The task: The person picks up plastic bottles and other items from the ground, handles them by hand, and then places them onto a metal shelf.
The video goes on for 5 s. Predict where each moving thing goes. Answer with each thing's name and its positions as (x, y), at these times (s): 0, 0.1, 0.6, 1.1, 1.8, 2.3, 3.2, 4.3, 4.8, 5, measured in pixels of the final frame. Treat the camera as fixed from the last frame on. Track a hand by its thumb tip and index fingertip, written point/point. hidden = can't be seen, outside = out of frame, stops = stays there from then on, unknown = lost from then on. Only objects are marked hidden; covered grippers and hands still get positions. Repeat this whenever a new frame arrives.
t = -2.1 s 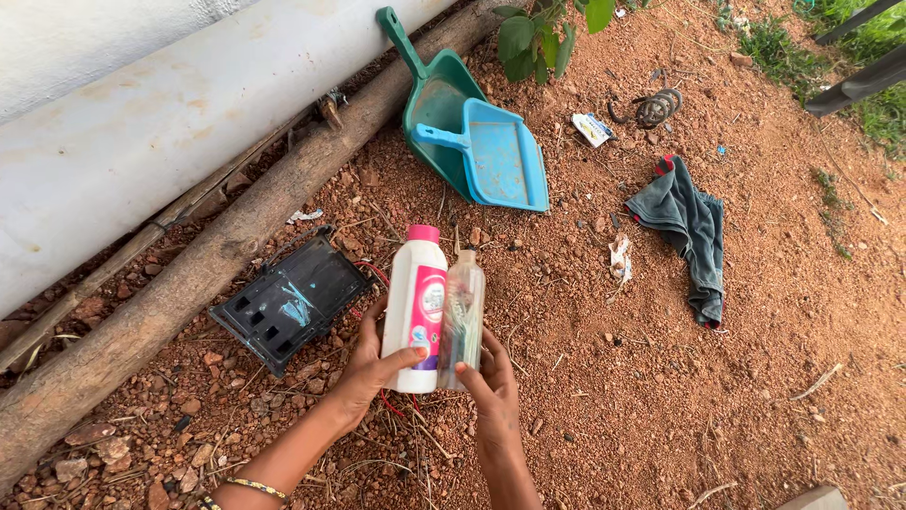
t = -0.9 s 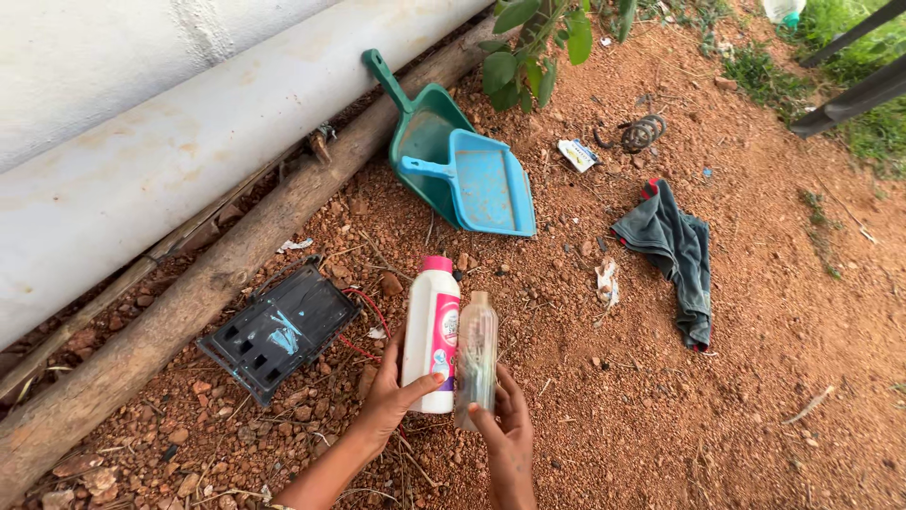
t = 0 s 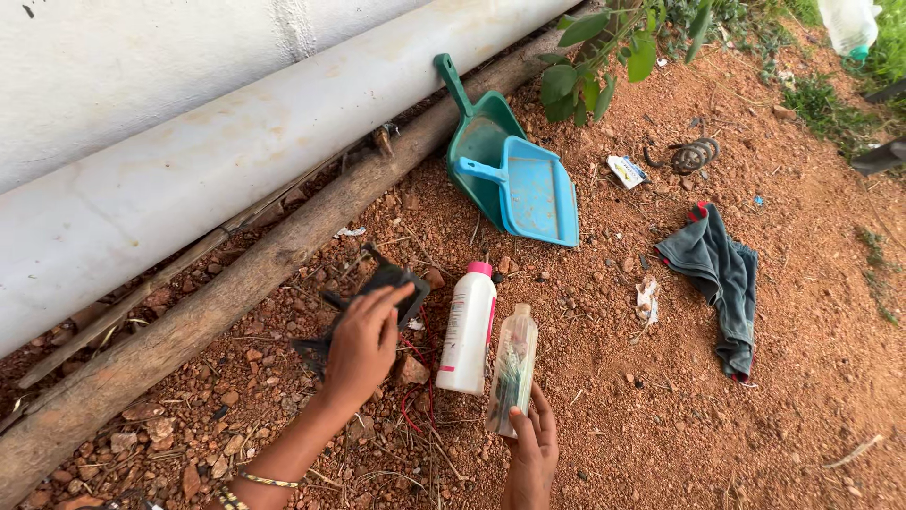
white bottle with pink cap: (467, 330) (467, 330) (467, 330) (467, 330) (479, 318) (503, 353) outside outside hidden hidden
clear plastic bottle: (512, 370) (509, 369) (499, 368) (440, 381) (423, 354) (436, 361) (437, 430) stops
black plastic tray: (371, 315) (402, 308) (396, 263) (484, 283) stops
left hand: (401, 316)/(411, 289) (392, 305)/(396, 276) (415, 316)/(388, 270) (439, 316)/(408, 295) (433, 344)/(387, 303) (455, 360)/(412, 298) (766, 452)/(658, 340) (750, 456)/(717, 424) (891, 422)/(818, 358) outside
right hand: (512, 409)/(536, 389) (513, 406)/(532, 386) (509, 413)/(512, 384) (457, 420)/(468, 386) (447, 356)/(506, 319) (497, 380)/(529, 356) outside/(736, 418) outside/(807, 444) outside unknown

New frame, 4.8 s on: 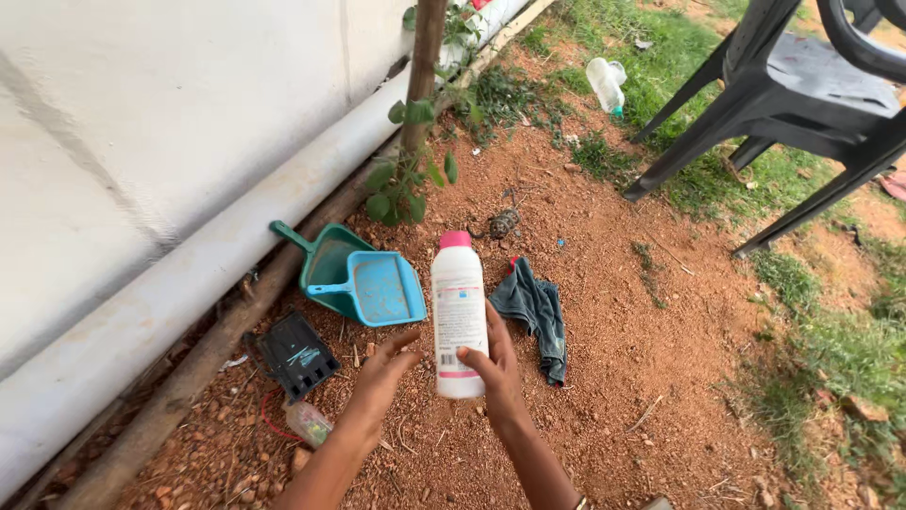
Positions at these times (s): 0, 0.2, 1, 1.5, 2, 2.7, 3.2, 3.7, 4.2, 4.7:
white bottle with pink cap: (459, 316) (486, 275) hidden hidden hidden hidden hidden hidden hidden hidden
left hand: (417, 355)/(419, 335) (425, 320)/(425, 298) unknown
right hand: (460, 356)/(482, 302) (492, 322)/(513, 266) unknown

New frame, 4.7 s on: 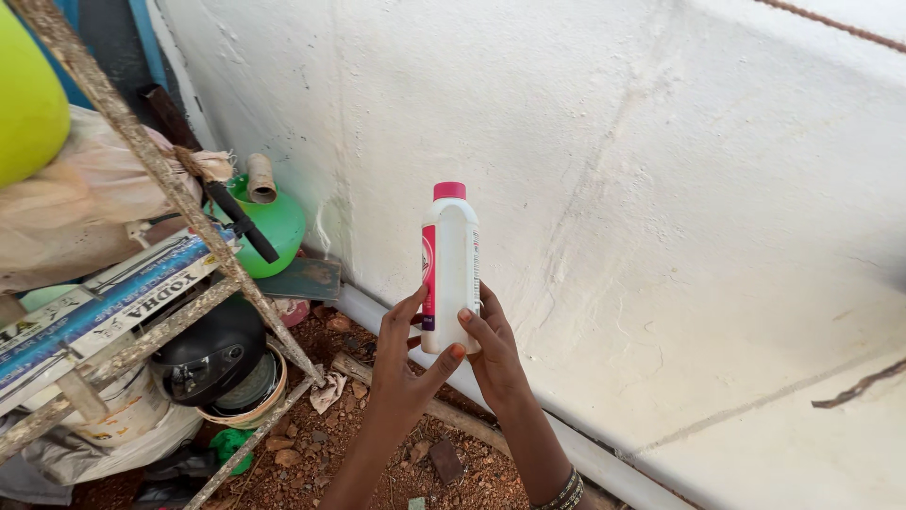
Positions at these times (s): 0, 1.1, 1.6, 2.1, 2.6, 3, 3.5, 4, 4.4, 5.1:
white bottle with pink cap: (450, 269) (76, 324) outside outside outside outside outside outside outside outside
left hand: (463, 349)/(423, 286) (116, 393)/(78, 353) outside outside outside outside outside outside outside outside
right hand: (464, 310)/(468, 283) (107, 373)/(141, 318) outside outside outside outside outside outside outside outside

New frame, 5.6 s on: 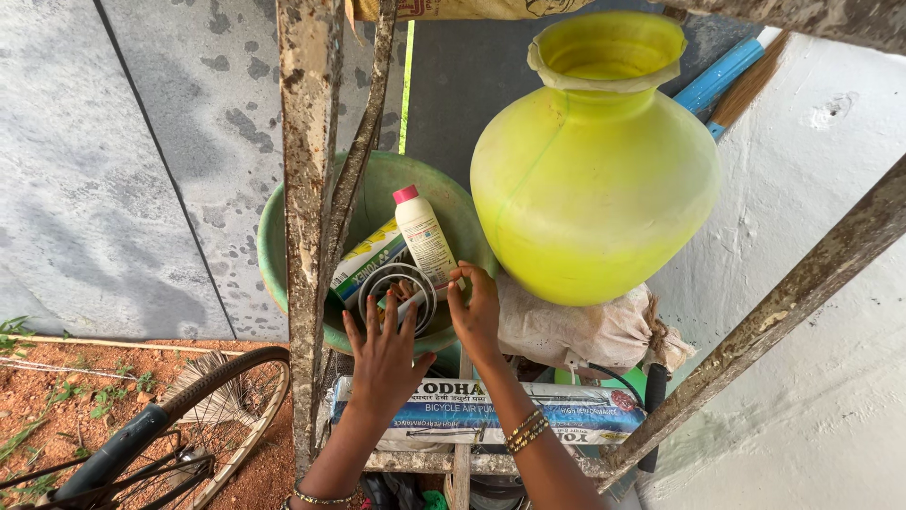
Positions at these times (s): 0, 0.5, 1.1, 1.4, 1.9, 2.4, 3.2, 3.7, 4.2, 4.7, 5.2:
white bottle with pink cap: (425, 239) (424, 261) stops
left hand: (433, 355)/(410, 299) (458, 362)/(440, 294) outside/(344, 435) outside outside/(188, 498) outside unknown
right hand: (451, 282)/(457, 274) (442, 317)/(443, 285) (335, 457)/(315, 389) outside/(196, 480) outside outside unknown

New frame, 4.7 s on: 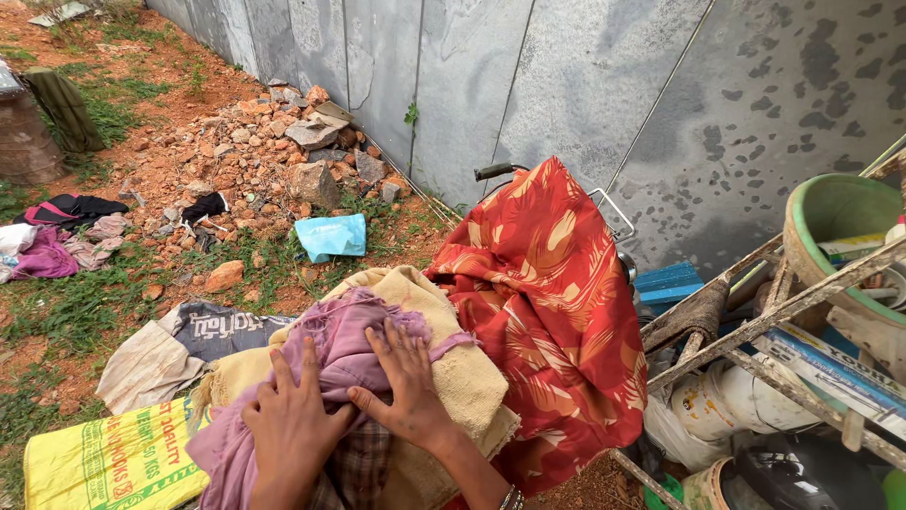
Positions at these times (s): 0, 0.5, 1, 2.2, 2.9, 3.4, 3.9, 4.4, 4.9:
light purple cloth: (323, 371) (319, 370) (334, 375) (325, 454) (247, 454) (215, 482) outside stops
left hand: (357, 404)/(304, 339) (339, 401)/(286, 384) (353, 376)/(339, 358) (321, 492)/(227, 449) (330, 466)/(288, 414) outside/(225, 471) outside outside outside
right hand: (350, 394)/(371, 329) (344, 413)/(367, 348) (363, 466)/(398, 372) (489, 497)/(503, 432) (393, 443)/(406, 395) (225, 477)/(224, 440) outside outside outside

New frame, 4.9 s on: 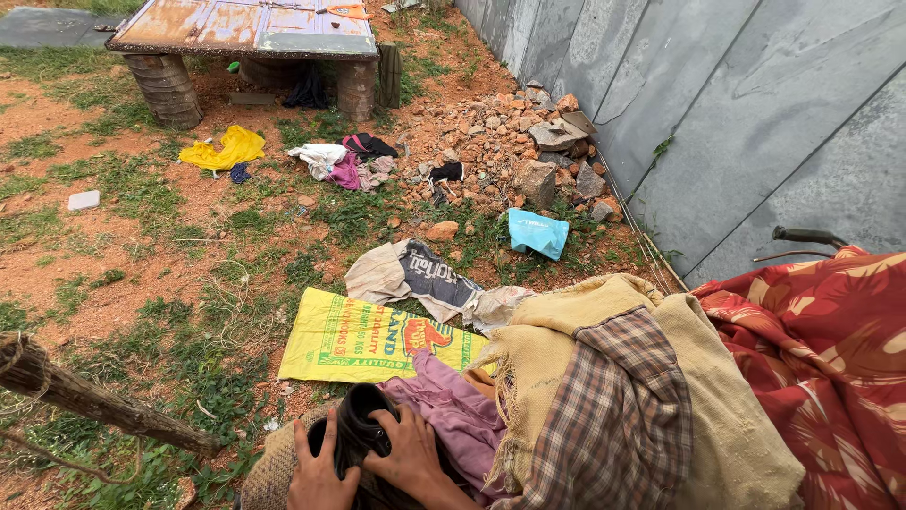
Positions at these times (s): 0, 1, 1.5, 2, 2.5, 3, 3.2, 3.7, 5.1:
black shoe: (328, 446) (790, 415) (841, 433) outside outside outside outside outside outside
black shoe: (379, 436) (665, 395) (730, 431) (712, 414) (721, 440) outside outside outside outside
left hand: (356, 471)/(330, 407) (638, 383)/(659, 302) (737, 405)/(723, 361) (728, 426)/(693, 348) (724, 429)/(710, 355) outside outside outside outside
right hand: (369, 457)/(375, 413) (655, 409)/(701, 378) (718, 421)/(772, 408) (701, 419)/(764, 395) (740, 445)/(789, 428) outside outside outside outside

